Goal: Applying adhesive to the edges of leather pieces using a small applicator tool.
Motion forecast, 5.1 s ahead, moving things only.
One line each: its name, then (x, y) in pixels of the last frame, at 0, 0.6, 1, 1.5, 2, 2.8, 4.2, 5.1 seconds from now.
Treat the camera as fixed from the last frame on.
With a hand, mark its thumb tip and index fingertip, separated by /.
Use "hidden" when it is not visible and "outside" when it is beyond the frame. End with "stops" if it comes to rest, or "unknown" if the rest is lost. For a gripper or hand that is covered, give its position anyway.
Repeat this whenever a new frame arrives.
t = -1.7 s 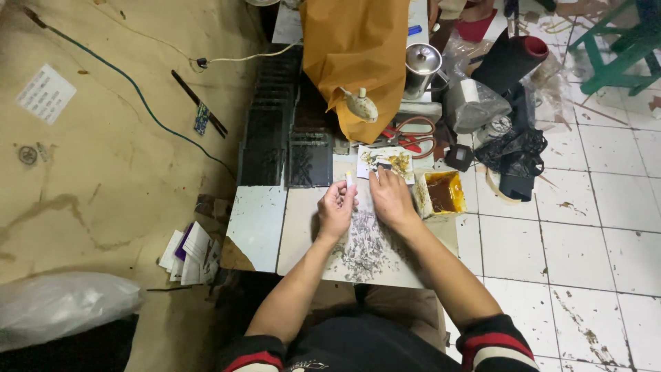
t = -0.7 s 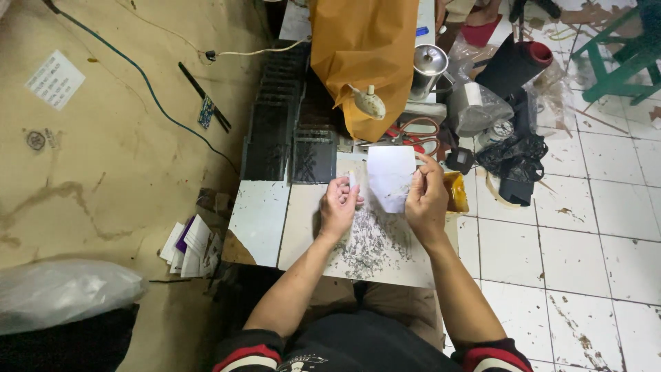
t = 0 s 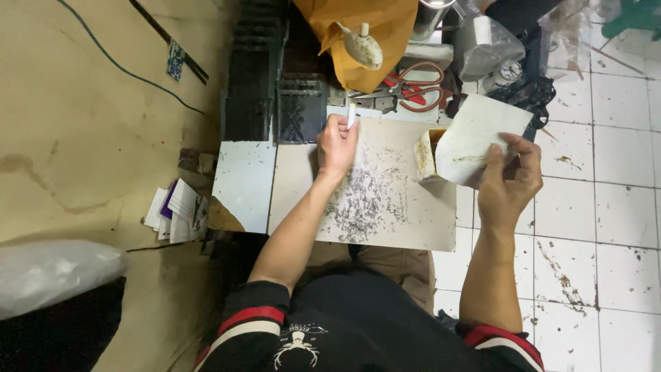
small white applicator stick: (351, 116) (351, 115) (352, 116) (354, 116) (355, 117) (353, 115) (363, 108) (366, 113)
glue-stained white paper sheet: (480, 142) (453, 145) (440, 148) (435, 144) (425, 139) stops
left hand: (360, 125)/(349, 124) (354, 124)/(346, 124) (356, 125)/(347, 123) (357, 125)/(349, 123) (357, 125)/(349, 123) (358, 125)/(350, 122) (360, 115)/(359, 109) (363, 113)/(366, 103)
right hand: (495, 148)/(501, 141) (472, 140)/(473, 122) (435, 131)/(436, 112) (420, 141)/(427, 121) (407, 161)/(413, 132) (383, 163)/(384, 148) (371, 156)/(366, 167) (369, 157)/(367, 167)

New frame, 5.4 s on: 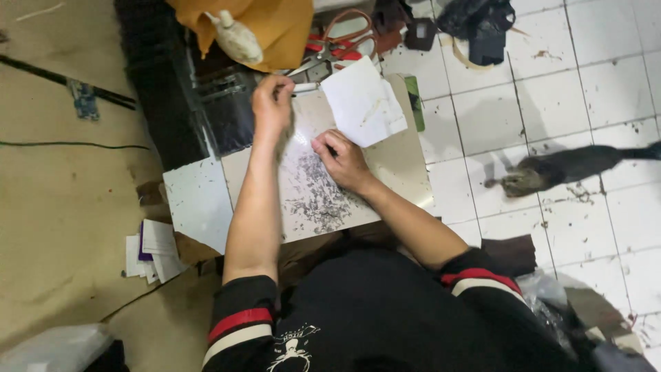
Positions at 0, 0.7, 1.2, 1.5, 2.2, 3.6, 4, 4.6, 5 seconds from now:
small white applicator stick: (303, 88) (295, 74) (310, 67) (311, 63) (307, 60) stops
left hand: (292, 85)/(292, 83) (287, 84)/(283, 83) (306, 79)/(301, 86) (319, 77)/(311, 84) (313, 92)/(313, 95) (318, 194)/(309, 205) (305, 190)/(309, 203) (291, 184)/(294, 181) (298, 194)/(297, 191)
right hand: (313, 142)/(317, 151) (309, 143)/(316, 153) (313, 143)/(318, 151) (319, 142)/(326, 151) (317, 162)/(317, 156) (324, 200)/(321, 198) (316, 181)/(314, 179) (305, 195)/(295, 180) (315, 195)/(297, 175)

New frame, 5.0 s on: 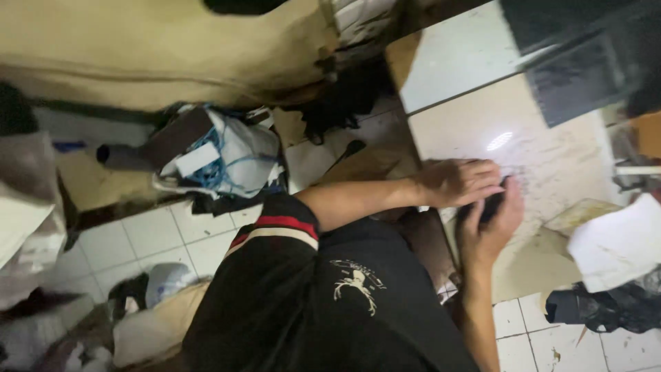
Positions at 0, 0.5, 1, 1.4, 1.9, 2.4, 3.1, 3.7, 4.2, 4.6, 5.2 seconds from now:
stack of brown leather pieces: (176, 137) (176, 137) (176, 137) (176, 137) (179, 131) (222, 133) (490, 190) (546, 186) (547, 193) (551, 193) (532, 193)
left hand: (498, 193)/(497, 189) (394, 179)/(397, 172) (211, 121)/(219, 130) (181, 125)/(168, 121) (170, 127)/(170, 131) (230, 149)/(229, 150) (461, 166)/(483, 159) (494, 235)/(535, 211) (564, 201)/(598, 174) (486, 256)/(489, 257) (470, 245)/(509, 224)
right hand: (479, 201)/(510, 183) (474, 193)/(495, 180) (472, 195)/(483, 182) (465, 192)/(478, 183) (473, 195)/(485, 183) (457, 195)/(473, 184) (496, 223)/(504, 219) (530, 220)/(526, 214) (541, 221)/(525, 223) (538, 218)/(529, 221) (519, 220)/(514, 226)

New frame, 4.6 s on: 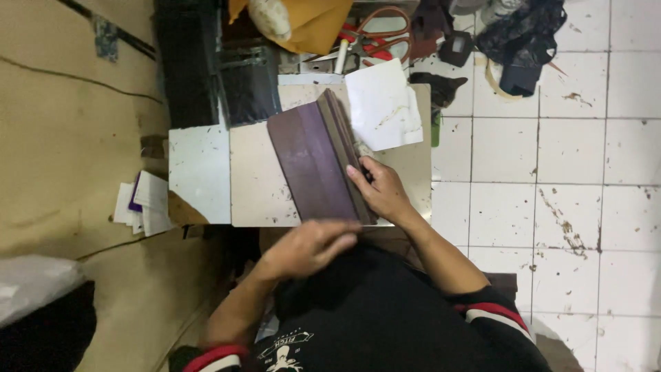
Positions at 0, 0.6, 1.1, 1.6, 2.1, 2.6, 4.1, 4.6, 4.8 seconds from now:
stack of brown leather pieces: (320, 161) (317, 171) (322, 173) (319, 174) (319, 173) (318, 173) (319, 169) (315, 170) (312, 173)
left hand: (356, 236)/(364, 226) (360, 226)/(350, 187) (360, 253)/(360, 212) stops

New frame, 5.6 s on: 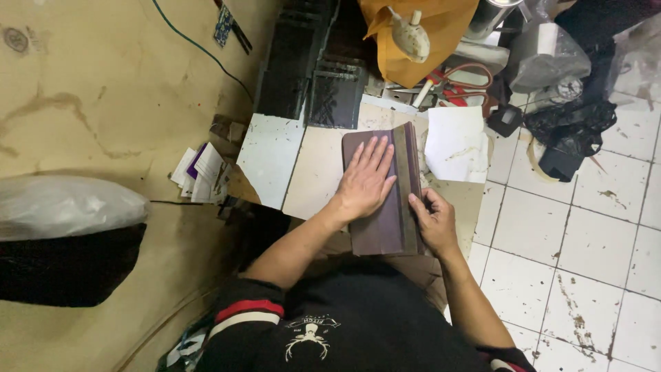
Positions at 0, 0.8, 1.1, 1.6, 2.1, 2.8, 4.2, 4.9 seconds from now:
left hand: (396, 179)/(392, 148) (399, 170)/(396, 141) (400, 196)/(398, 164) (399, 273)/(404, 233) (413, 163)/(404, 133) (398, 252)/(405, 236) (410, 167)/(405, 147) (406, 202)/(406, 181)
right hand: (409, 193)/(410, 201) (413, 195)/(413, 203) (412, 195)/(413, 203) (412, 196)/(422, 211) (410, 198)/(412, 204) stops

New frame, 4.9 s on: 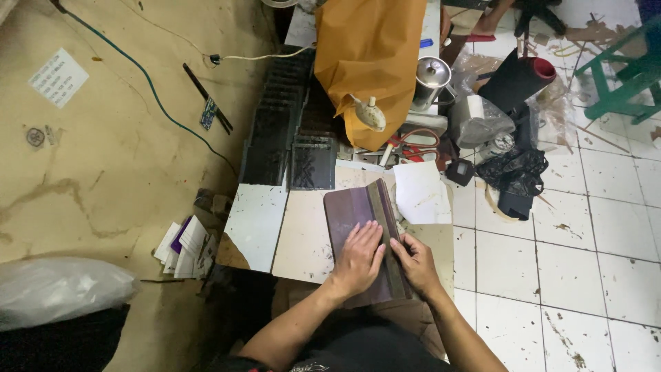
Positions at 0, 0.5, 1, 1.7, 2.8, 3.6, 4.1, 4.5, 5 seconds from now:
left hand: (386, 248)/(383, 229) (388, 257)/(386, 243) (386, 258)/(385, 252) (386, 259)/(386, 248) (385, 256)/(384, 239) (384, 220)/(376, 198) (385, 236)/(381, 216) stops

